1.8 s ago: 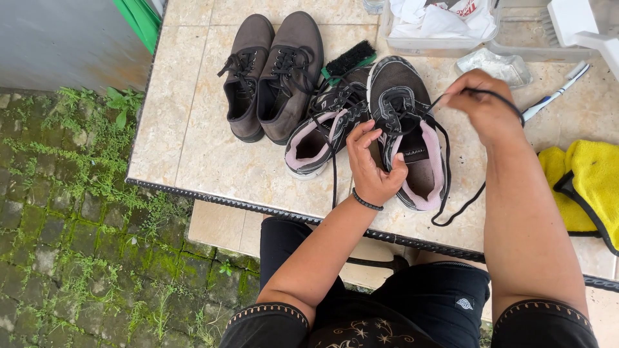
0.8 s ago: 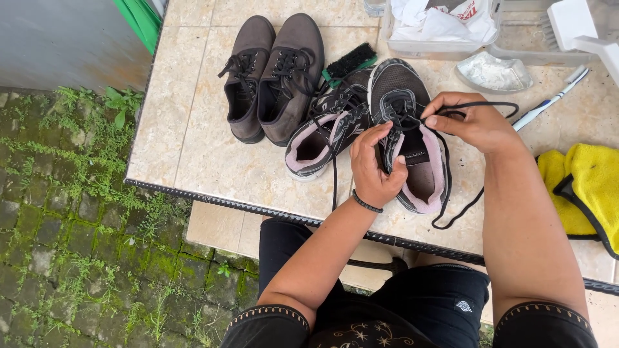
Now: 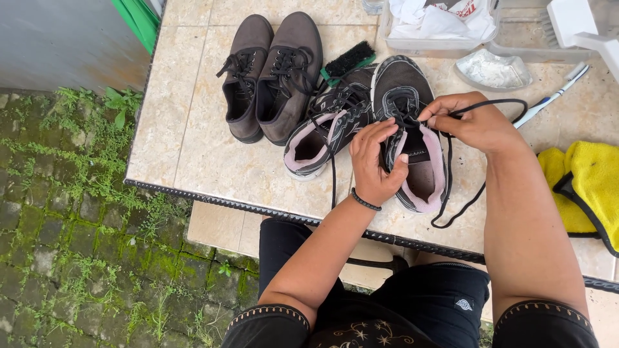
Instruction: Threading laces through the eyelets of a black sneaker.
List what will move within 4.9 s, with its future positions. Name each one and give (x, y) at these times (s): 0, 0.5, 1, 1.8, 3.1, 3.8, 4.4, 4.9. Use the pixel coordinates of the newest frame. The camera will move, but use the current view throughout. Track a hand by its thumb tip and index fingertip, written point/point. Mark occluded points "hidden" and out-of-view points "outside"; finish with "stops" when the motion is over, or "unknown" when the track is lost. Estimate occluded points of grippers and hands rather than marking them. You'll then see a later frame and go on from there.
black shoelace: (451, 112) (449, 108) (451, 100) (457, 94) (449, 89) (433, 98) (464, 96) (441, 102)
left hand: (404, 154)/(398, 129) (417, 155)/(395, 118) (399, 149)/(395, 110) (421, 139)/(412, 113) (425, 82)/(434, 82) (396, 93)/(416, 99) (383, 97)/(391, 94) (418, 100)/(409, 96)
right hand: (430, 118)/(418, 120) (420, 117)/(418, 112) (431, 112)/(428, 109) (434, 103)/(438, 97) (433, 105)/(439, 86) (427, 109)/(429, 103) (448, 93)/(457, 87) (422, 105)/(421, 101)

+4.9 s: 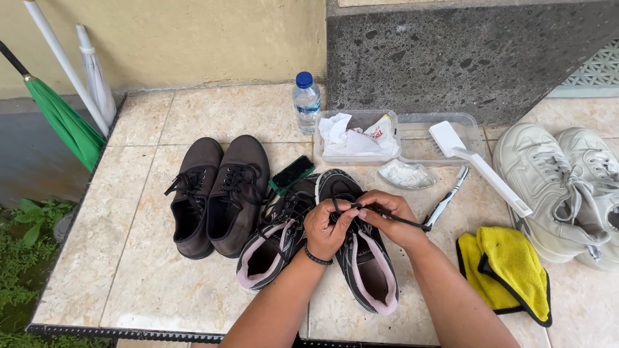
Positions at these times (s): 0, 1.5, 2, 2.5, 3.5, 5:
black shoelace: (372, 209) (370, 209) (374, 197) (369, 199) (362, 199) (386, 195)
left hand: (353, 209)/(346, 206) (356, 209)/(352, 206) (321, 206)/(326, 203) (346, 202)/(341, 200) (350, 201)/(351, 198) (370, 261)/(345, 219)
right hand: (358, 211)/(357, 208) (357, 210)/(355, 212) (386, 193)/(383, 199) (361, 204)/(355, 188) (360, 201)/(356, 194) (386, 191)/(384, 188)

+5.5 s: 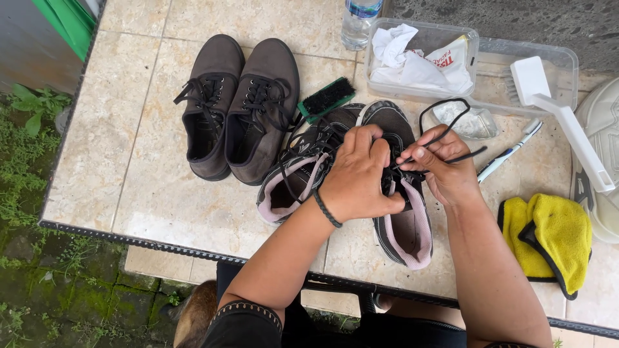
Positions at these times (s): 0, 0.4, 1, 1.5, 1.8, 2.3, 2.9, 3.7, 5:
black shoelace: (430, 143) (436, 145) (422, 167) (419, 170) (420, 173) (417, 180) (419, 177) (423, 174) (437, 150)
left hand: (393, 196)/(383, 168) (381, 189)/(375, 179) (367, 184)/(380, 162) (368, 184)/(380, 163) (368, 184)/(380, 162) (373, 185)/(381, 165) (373, 173)/(385, 167) (376, 162)/(384, 148) (378, 175)/(376, 175)
right hand: (418, 148)/(422, 142) (422, 151)/(435, 139) (397, 182)/(403, 172) (393, 184)/(402, 178) (391, 187)/(405, 182) (384, 197)/(395, 194) (382, 188)/(392, 182) (390, 188)/(389, 172) (417, 135)/(420, 146)

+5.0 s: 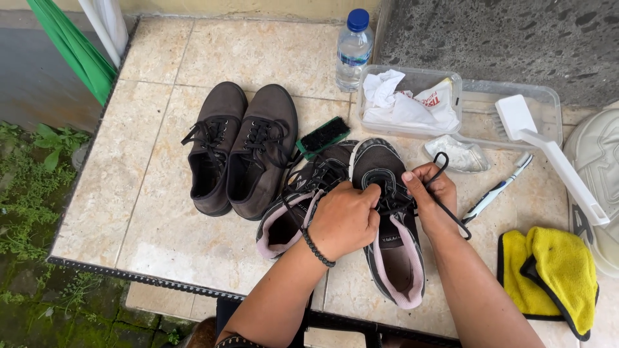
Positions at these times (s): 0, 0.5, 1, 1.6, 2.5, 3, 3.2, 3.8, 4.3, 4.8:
black sneaker with pink lining: (388, 220) (396, 217) (394, 216) (397, 211) (396, 181) stops
black shoelace: (426, 186) (430, 183) (429, 185) (439, 185) (437, 182) (432, 179) (428, 176) (414, 183) (411, 187) (410, 186)
left hand: (371, 210)/(369, 210) (384, 198)/(379, 202) (367, 185)/(372, 190) (357, 193)/(365, 193) (382, 177)/(375, 170) (378, 171)/(382, 167) (378, 172)/(383, 166) (384, 179)/(387, 172) (390, 186)/(395, 176) (392, 188)/(392, 177)
right hand: (406, 171)/(410, 181) (412, 170)/(413, 177) (406, 172)/(408, 163) (412, 164)/(427, 145) (414, 171)/(433, 168) (417, 171)/(427, 166) (412, 176)/(420, 170) (396, 192)/(398, 169) (400, 190)/(398, 170) (401, 190)/(399, 175)

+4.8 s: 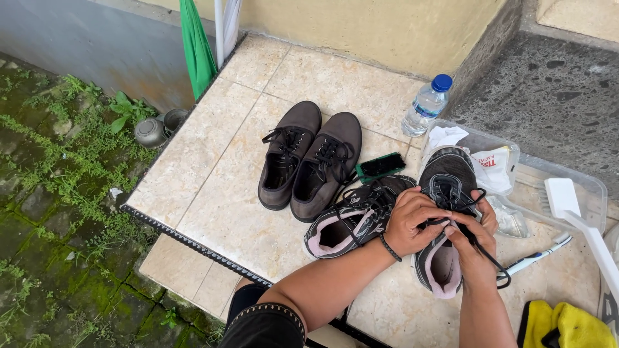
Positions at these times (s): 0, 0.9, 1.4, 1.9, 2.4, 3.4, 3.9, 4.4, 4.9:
black sneaker with pink lining: (445, 217) (446, 216) (446, 215) (447, 216) (449, 217) (448, 214) (442, 207) (455, 197) (454, 189)
black shoelace: (460, 226) (466, 226) (471, 227) (473, 226) (475, 213) (484, 209) (472, 212) (475, 204) (457, 194)
left hand: (445, 223)/(448, 213) (449, 228)/(454, 220) (448, 223)/(447, 197) (450, 217)/(452, 211) (423, 196)/(427, 192) (425, 199)/(430, 201) (397, 187)/(406, 190) (407, 173)/(415, 172) (430, 190)/(438, 183)
right hand: (449, 229)/(450, 214) (450, 227)/(455, 217) (453, 223)/(459, 220) (451, 226)/(462, 211) (456, 226)/(478, 206) (485, 212)/(481, 207) (445, 231)/(457, 194) (466, 226)/(471, 199) (453, 213)/(473, 188)

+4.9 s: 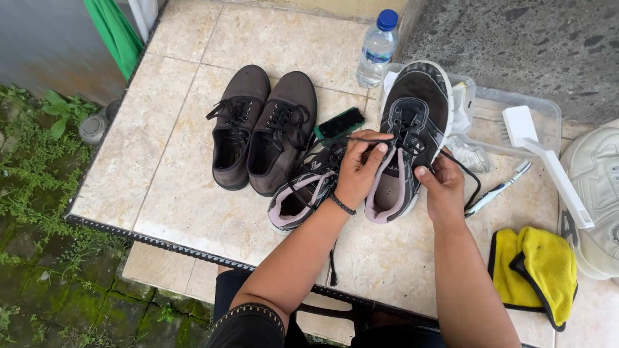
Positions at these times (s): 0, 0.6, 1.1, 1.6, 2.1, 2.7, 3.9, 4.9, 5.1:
black sneaker with pink lining: (409, 140) (398, 140) (398, 140) (398, 140) (399, 140) (401, 140) (398, 142) stops
black shoelace: (411, 144) (392, 136) (388, 137) (387, 137) (381, 141) (380, 142) (388, 142) (396, 139) (404, 148)
left hand: (384, 145)/(390, 136) (362, 139)/(368, 138) (373, 140)/(379, 135) (364, 139)/(369, 139) (396, 157)/(372, 134) (404, 167)/(379, 141) (363, 146)/(374, 142) (382, 159)/(390, 151) (397, 167)/(404, 157)
right hand: (412, 164)/(430, 135) (426, 159)/(424, 166) (424, 162)/(425, 167) (426, 161)/(424, 168) (415, 169)/(423, 169) (420, 170)/(424, 166) (437, 161)/(431, 168) (416, 169)/(436, 148) (410, 175)/(419, 153)

